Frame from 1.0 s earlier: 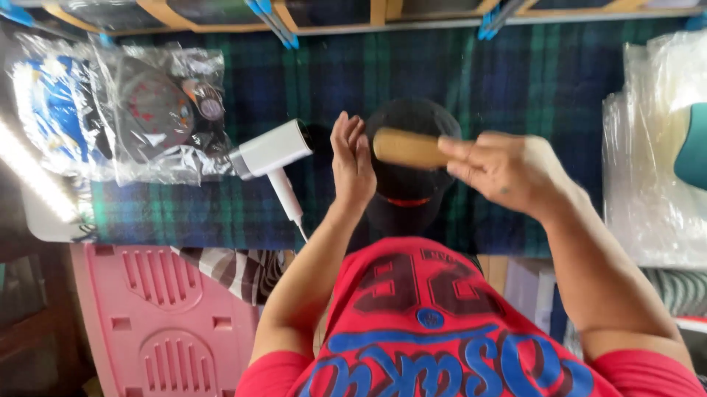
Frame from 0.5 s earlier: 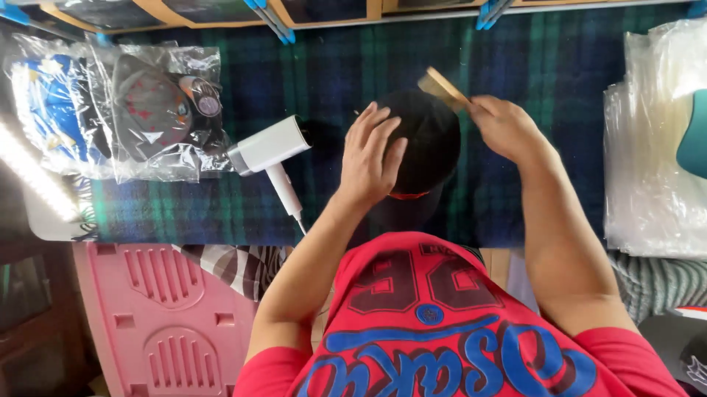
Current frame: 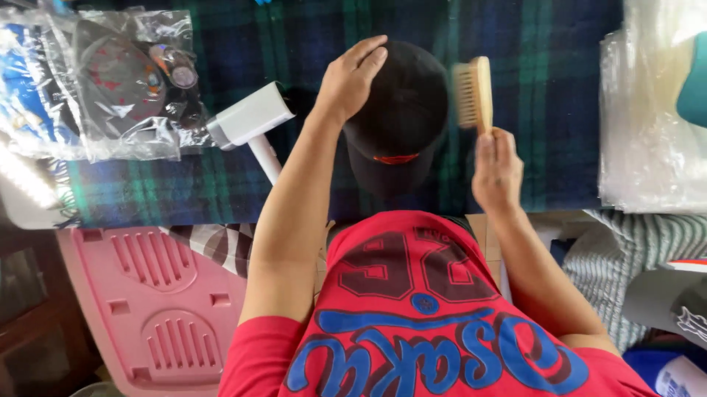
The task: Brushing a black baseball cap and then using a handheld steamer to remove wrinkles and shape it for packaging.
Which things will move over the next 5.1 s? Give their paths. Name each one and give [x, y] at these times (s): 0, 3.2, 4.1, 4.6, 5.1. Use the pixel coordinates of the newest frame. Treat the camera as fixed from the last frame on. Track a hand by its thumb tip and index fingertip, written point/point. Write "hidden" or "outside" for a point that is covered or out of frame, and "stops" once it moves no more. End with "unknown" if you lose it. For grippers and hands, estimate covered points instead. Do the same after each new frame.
wooden bristle brush: [482, 116] [409, 209] [422, 192] [485, 126] [484, 94]
left hand: [385, 53]/[388, 40] [381, 51]/[388, 60] [381, 53]/[385, 40] [334, 118]/[332, 106] [367, 173]/[367, 166]
right hand: [484, 141]/[483, 139] [419, 211]/[423, 199] [440, 190]/[444, 173] [487, 148]/[487, 153] [487, 107]/[487, 96]

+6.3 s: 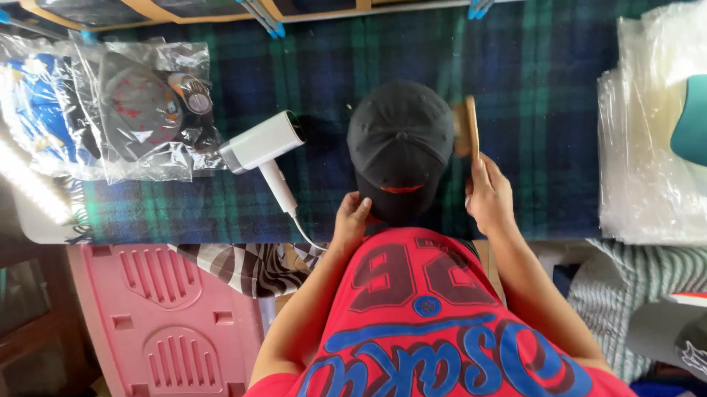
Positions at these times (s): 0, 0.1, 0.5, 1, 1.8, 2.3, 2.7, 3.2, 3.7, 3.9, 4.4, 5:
wooden bristle brush: [473, 143] [469, 148] [466, 139] [389, 111] [407, 96] [358, 78] [355, 72] [339, 122] [334, 173] [338, 162] [332, 154] [336, 165]
left hand: [366, 201]/[366, 196] [365, 201]/[365, 196] [366, 200]/[364, 195] [382, 142]/[376, 119] [404, 107]/[404, 73] [345, 78]/[350, 80] [354, 73]/[350, 77] [340, 138]/[326, 116] [333, 172]/[329, 164] [337, 173]/[331, 162] [337, 174]/[321, 156] [336, 177]/[325, 162]
right hand: [476, 158]/[468, 156] [478, 159]/[472, 156] [468, 137]/[464, 139] [396, 170]/[406, 137] [391, 183]/[386, 176] [392, 179]/[388, 174] [393, 180]/[388, 176] [397, 174]/[395, 170] [430, 132]/[441, 100] stops

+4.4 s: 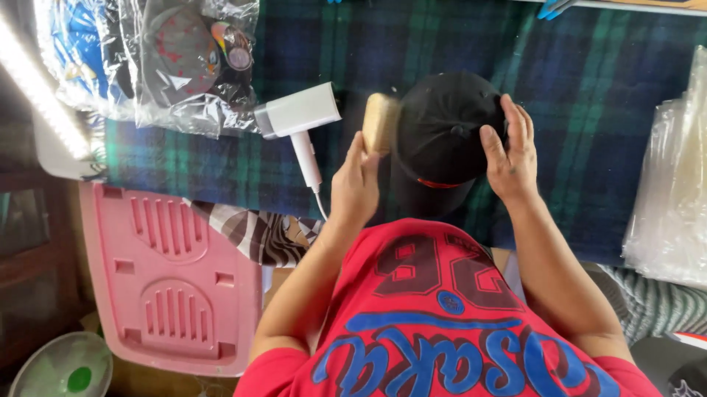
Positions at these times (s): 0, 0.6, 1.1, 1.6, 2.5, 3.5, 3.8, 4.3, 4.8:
wooden bristle brush: [374, 139] [375, 151] [367, 145] [383, 113] [519, 116] [542, 159] [422, 207] [553, 204] [532, 169]
left hand: [376, 160]/[362, 139] [373, 164]/[363, 145] [368, 139]/[365, 135] [384, 128]/[376, 121] [401, 175]/[383, 151] [395, 177]/[396, 174] [377, 176]/[388, 178] [391, 179]/[393, 180] [389, 174]/[388, 173]
right hand: [482, 135]/[502, 103] [483, 133]/[502, 101] [482, 132]/[501, 100] [451, 159]/[474, 127] [532, 119]/[530, 137] [536, 182]/[544, 180] [434, 219]/[437, 207] [545, 222]/[556, 222] [520, 186]/[538, 176]

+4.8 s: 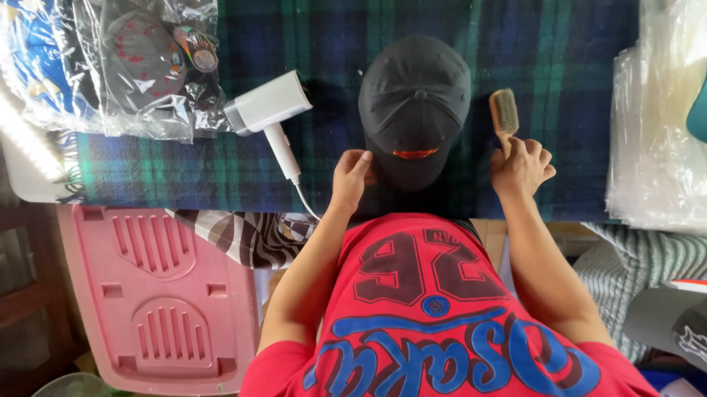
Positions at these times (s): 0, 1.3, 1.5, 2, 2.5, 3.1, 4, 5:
white handheld steamer: [270, 109] [270, 109] [271, 108] [264, 35] [460, 25] [439, 19] [406, 20] [406, 23]
left hand: [367, 152]/[366, 152] [329, 83]/[320, 74] [287, 132]/[262, 139] [284, 78]/[265, 82] [417, 57]/[409, 29] [390, 57]/[392, 26] [367, 58]/[365, 26] [381, 56]/[358, 40]
right hand: [498, 150]/[515, 138] [469, 47]/[446, 53] [479, 69]/[465, 62] [423, 113]/[469, 69] [420, 117]/[473, 72] [422, 115]/[476, 72] [421, 115]/[474, 75] [436, 99]/[469, 63]

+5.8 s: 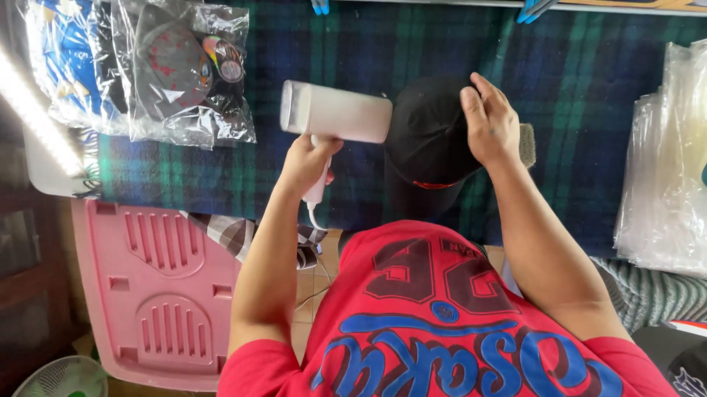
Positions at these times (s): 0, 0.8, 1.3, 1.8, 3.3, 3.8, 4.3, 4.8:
white handheld steamer: [334, 117] [438, 74] [359, 153] [342, 163] [494, 71] [498, 71] [490, 72] [418, 11]
left hand: [338, 141]/[334, 143] [428, 118]/[389, 108] [359, 182]/[345, 164] [351, 181]/[347, 185] [446, 99]/[444, 66] [449, 95]/[444, 66] [439, 104]/[433, 68] [396, 37]/[377, 32]
right hand: [468, 89]/[474, 73] [474, 77]/[466, 93] [470, 70]/[464, 74] [470, 72]/[467, 74] [446, 152]/[506, 112] [445, 153]/[502, 111] [440, 161]/[500, 118] [447, 152]/[501, 112]

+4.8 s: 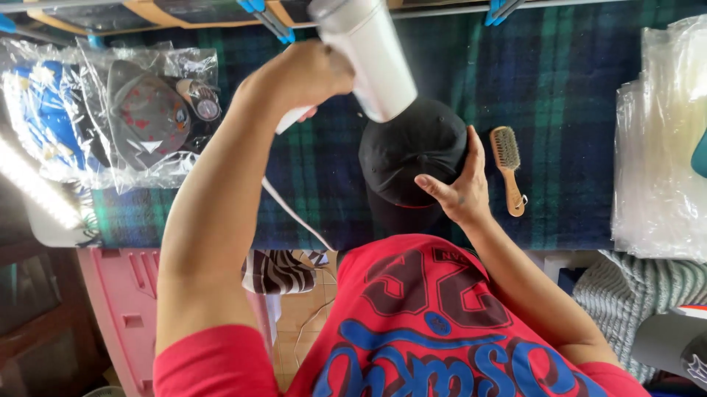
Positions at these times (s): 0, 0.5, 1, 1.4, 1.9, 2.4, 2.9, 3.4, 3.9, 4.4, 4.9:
white handheld steamer: [365, 55] [429, 54] [333, 85] [312, 131] [389, 121] [325, 208] [618, 91] [505, 131] [464, 114] [516, 100] [483, 90]
left hand: [346, 84]/[328, 79] [397, 78]/[390, 65] [324, 115]/[316, 115] [315, 155]/[308, 166] [368, 170]/[341, 162] [356, 240]/[346, 225] [391, 202]/[356, 184] [377, 201]/[363, 186] [397, 106]/[409, 96] [384, 101]/[383, 85] [439, 179]/[419, 165]
right hand: [421, 177]/[472, 128] [423, 152]/[456, 109] [441, 145]/[458, 109] [445, 141]/[457, 108] [440, 138]/[456, 109] [401, 260]/[409, 217] [580, 152]/[587, 160] [513, 178]/[524, 148] [485, 164]/[503, 135] [535, 118]/[530, 128] [496, 141]/[505, 114]

